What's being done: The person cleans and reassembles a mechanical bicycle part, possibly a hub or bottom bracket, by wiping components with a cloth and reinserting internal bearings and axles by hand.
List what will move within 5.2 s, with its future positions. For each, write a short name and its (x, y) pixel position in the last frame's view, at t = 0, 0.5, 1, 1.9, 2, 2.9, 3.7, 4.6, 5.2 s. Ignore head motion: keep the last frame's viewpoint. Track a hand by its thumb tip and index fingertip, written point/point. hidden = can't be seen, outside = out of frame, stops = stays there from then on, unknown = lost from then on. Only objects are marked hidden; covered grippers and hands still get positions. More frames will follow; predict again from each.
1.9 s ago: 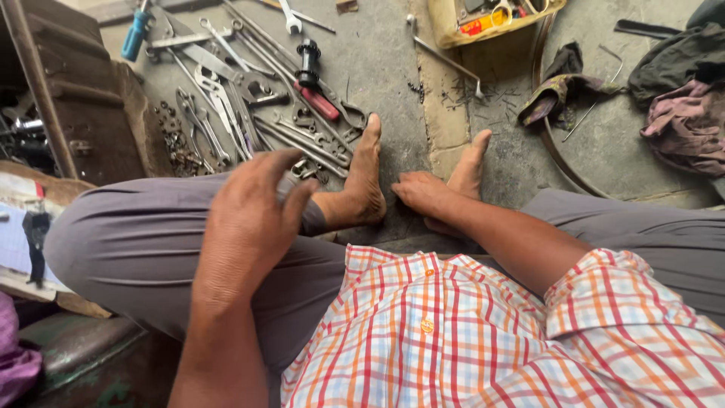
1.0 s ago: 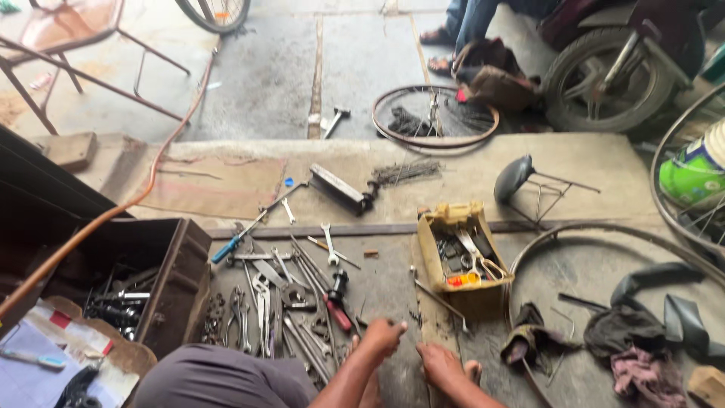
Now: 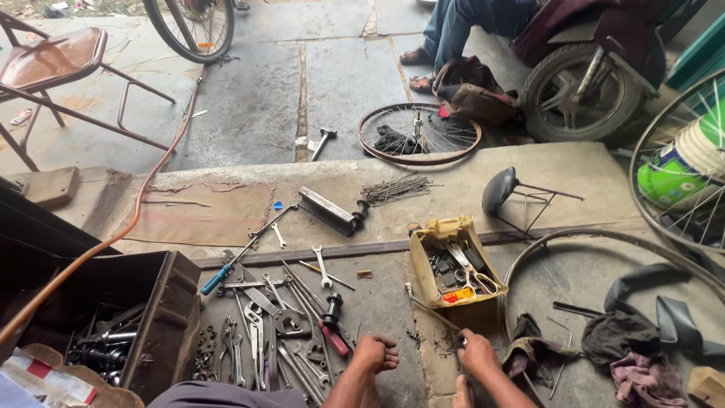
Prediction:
left hand: (386, 347)/(395, 343) (382, 367)/(391, 360) (394, 343)/(399, 353) (387, 347)/(394, 347) (387, 347)/(394, 347) (384, 334)/(396, 342) (387, 334)/(396, 343) (392, 327)/(397, 341) (378, 346)/(388, 353)
right hand: (458, 346)/(459, 330) (469, 361)/(470, 350) (441, 341)/(444, 341) (444, 349)/(438, 340) (442, 349)/(437, 343) (393, 350)/(395, 343) (449, 342)/(451, 326) (444, 344)/(448, 328) (438, 365)/(441, 350)

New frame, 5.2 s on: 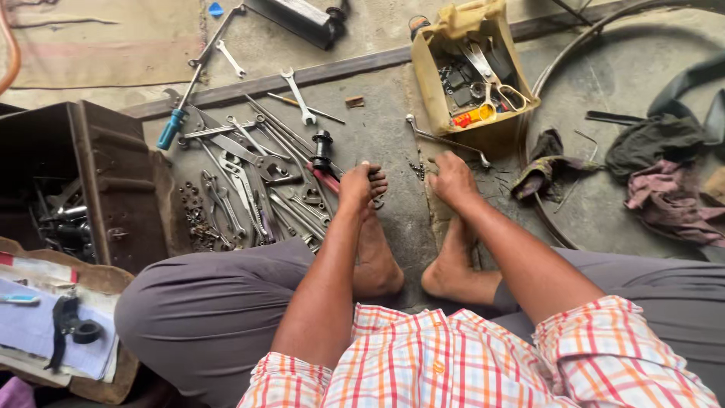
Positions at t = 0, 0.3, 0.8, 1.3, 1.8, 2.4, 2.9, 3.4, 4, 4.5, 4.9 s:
bunch of small metal spoke scraps: (375, 185) (379, 181) (375, 171) (376, 177) (378, 176) (379, 181) (380, 185) (382, 178) (380, 169) (381, 173) (386, 158)
left hand: (366, 162)/(378, 167) (369, 160)/(383, 169) (367, 154)/(379, 160) (369, 156)/(382, 163) (371, 156)/(384, 164) (364, 137)/(384, 150) (373, 163)/(384, 172) (376, 160)/(387, 166) (375, 151)/(386, 157) (373, 154)/(386, 161) (384, 146)/(393, 151)
right hand: (431, 174)/(436, 159) (413, 174)/(409, 153) (411, 171)/(405, 164) (413, 160)/(410, 157) (415, 161)/(418, 149) (400, 158)/(400, 147) (426, 169)/(424, 152) (420, 166)/(416, 159) (424, 162)/(421, 156) (401, 168)/(405, 157) (390, 161)/(390, 153)

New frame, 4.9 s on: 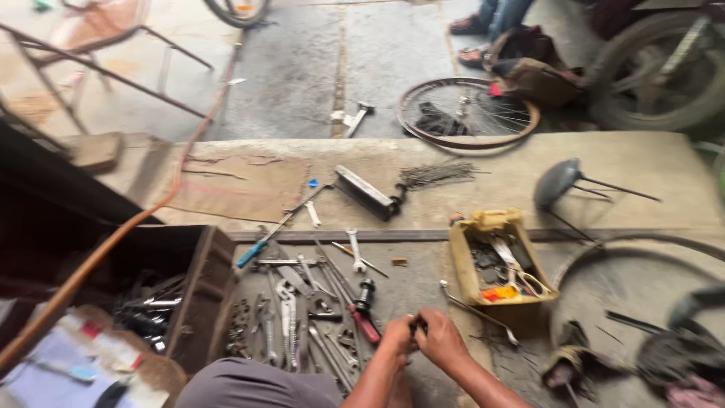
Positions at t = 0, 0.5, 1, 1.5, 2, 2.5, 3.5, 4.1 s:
bunch of small metal spoke scraps: (416, 326) (408, 339) (408, 341) (410, 342) (409, 339) (415, 339) (413, 344) (410, 336)
right hand: (420, 329)/(421, 321) (450, 348)/(446, 337) (447, 344)/(445, 339) (448, 349)/(446, 341) (432, 341)/(439, 322) (434, 339)/(436, 329) (450, 321)/(450, 319) (446, 321)/(444, 318)

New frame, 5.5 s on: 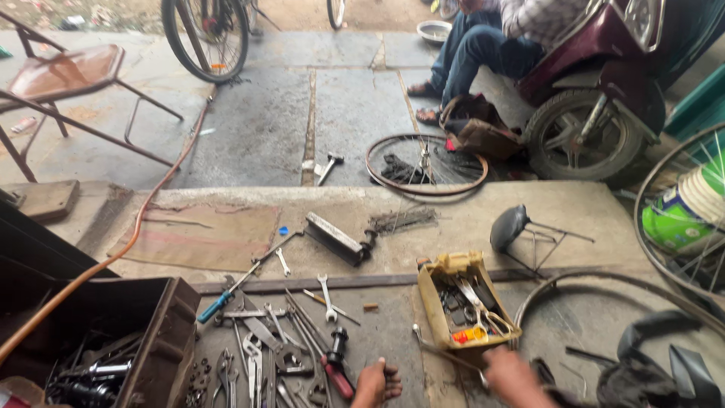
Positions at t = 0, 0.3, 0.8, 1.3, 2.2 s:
bunch of small metal spoke scraps: (387, 383) (386, 384) (385, 382) (418, 372) (422, 369)
left hand: (383, 354)/(399, 368) (383, 356)/(397, 368) (381, 356)/(394, 369) (412, 347)/(427, 361) (417, 346)/(432, 358)
right hand: (490, 370)/(487, 358) (531, 360)/(535, 350) (531, 353)/(537, 339) (537, 355)/(542, 344) (540, 356)/(544, 345)

